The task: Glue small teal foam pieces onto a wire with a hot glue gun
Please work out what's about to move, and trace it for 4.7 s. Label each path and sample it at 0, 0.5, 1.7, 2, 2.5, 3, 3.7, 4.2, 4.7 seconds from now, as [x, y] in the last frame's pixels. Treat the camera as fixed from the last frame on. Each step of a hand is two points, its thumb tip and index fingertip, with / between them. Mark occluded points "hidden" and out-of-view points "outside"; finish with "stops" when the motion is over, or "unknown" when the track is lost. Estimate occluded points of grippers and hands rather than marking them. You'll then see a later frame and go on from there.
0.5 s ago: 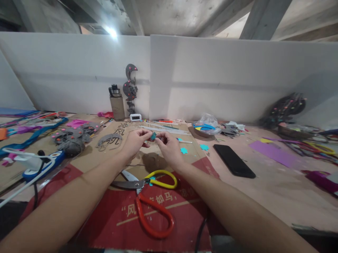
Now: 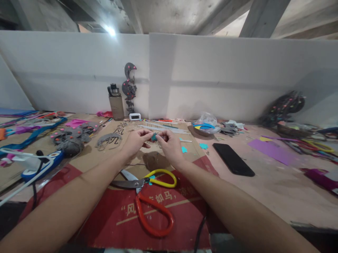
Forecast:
teal foam flower on grey wire: [154, 137] [152, 135] [139, 123] [139, 125] [141, 125] stops
blue hot glue gun: hidden hidden [169, 140] [171, 129] [165, 123] [161, 127] stops
left hand: [154, 133]/[154, 136] [152, 131]/[152, 133] [137, 122]/[135, 124] [137, 123]/[136, 125] [139, 124]/[138, 126] stops
right hand: [157, 135]/[158, 137] [158, 136]/[158, 137] [170, 145]/[172, 145] [172, 136]/[171, 135] [162, 131]/[159, 130] [157, 135]/[158, 132] [158, 135]/[157, 128] stops

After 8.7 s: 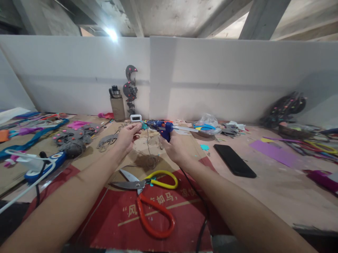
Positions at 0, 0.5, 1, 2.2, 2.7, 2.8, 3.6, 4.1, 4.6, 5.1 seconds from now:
teal foam flower on grey wire: [145, 126] [145, 127] [144, 126] [145, 126] [145, 126] [145, 126] [145, 127] [143, 125] [146, 128] [155, 133]
blue hot glue gun: [164, 128] [163, 128] [164, 128] [164, 128] [165, 127] [165, 128] [162, 130] [170, 126] [172, 138] [182, 140]
left hand: [143, 125]/[141, 126] [143, 125]/[142, 127] [143, 125]/[141, 126] [143, 124]/[142, 126] [143, 124]/[141, 126] [143, 124]/[141, 126] [143, 125]/[142, 126] [141, 124]/[140, 126] [144, 126]/[142, 127] [152, 132]/[152, 132]
right hand: [160, 136]/[160, 130] [159, 136]/[159, 132] [160, 135]/[160, 130] [160, 136]/[159, 129] [160, 135]/[159, 130] [160, 135]/[159, 130] [160, 137]/[158, 130] [166, 132]/[166, 133] [174, 139]/[180, 138] [152, 138]/[160, 133]

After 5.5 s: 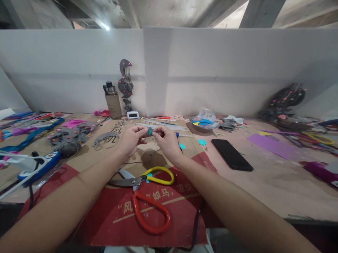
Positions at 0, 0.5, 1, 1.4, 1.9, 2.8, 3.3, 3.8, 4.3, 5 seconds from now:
teal foam flower on grey wire: [150, 131] [150, 133] [151, 134] [151, 136] [156, 131] [160, 132] [156, 137] [155, 137] [151, 141] [152, 142]
left hand: [149, 129]/[148, 130] [151, 130]/[149, 132] [152, 131]/[150, 133] [153, 132]/[152, 134] [142, 126]/[142, 129] [133, 132]/[134, 135] [133, 131]/[132, 133] [138, 131]/[133, 131] [137, 127]/[136, 130] [138, 130]/[138, 128]
right hand: [154, 133]/[153, 134] [154, 132]/[155, 134] [154, 131]/[156, 134] [155, 132]/[153, 133] [159, 129]/[160, 132] [164, 132]/[163, 134] [161, 136]/[159, 138] [159, 136]/[158, 138] [155, 140]/[154, 141] [155, 140]/[155, 142]

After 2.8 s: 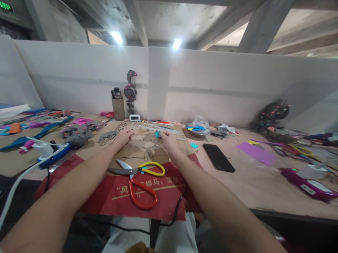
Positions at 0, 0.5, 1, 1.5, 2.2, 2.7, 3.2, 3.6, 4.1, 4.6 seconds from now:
teal foam flower on grey wire: [157, 134] [154, 138] [152, 138] [149, 141] [149, 141] [149, 142] [150, 142] [149, 142] [148, 139] [137, 132]
left hand: [134, 133]/[134, 136] [134, 132]/[133, 134] [138, 132]/[134, 131] [138, 128]/[137, 131] [139, 131]/[139, 129] [148, 138]/[149, 138] [150, 141]/[150, 141] [150, 139]/[150, 140] [149, 138]/[149, 139] [139, 130]/[138, 131]
right hand: [161, 134]/[159, 136] [157, 137]/[156, 139] [156, 137]/[155, 139] [152, 139]/[151, 141] [152, 140]/[152, 141] [151, 141]/[151, 143] [151, 139]/[152, 142] [151, 139]/[151, 141] [150, 137]/[150, 140] [148, 140]/[147, 142]

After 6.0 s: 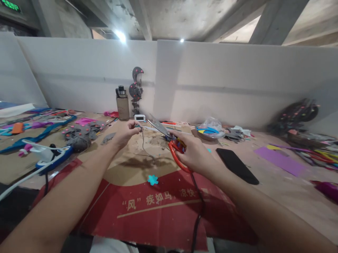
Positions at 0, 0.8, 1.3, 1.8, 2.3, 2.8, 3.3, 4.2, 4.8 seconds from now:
scissors with red and yellow handles: [173, 141] [164, 148] [165, 151] stops
right hand: [176, 148]/[168, 131] [165, 153]/[160, 140] [166, 156]/[163, 143] [167, 156]/[163, 143] [168, 157]/[163, 143] stops

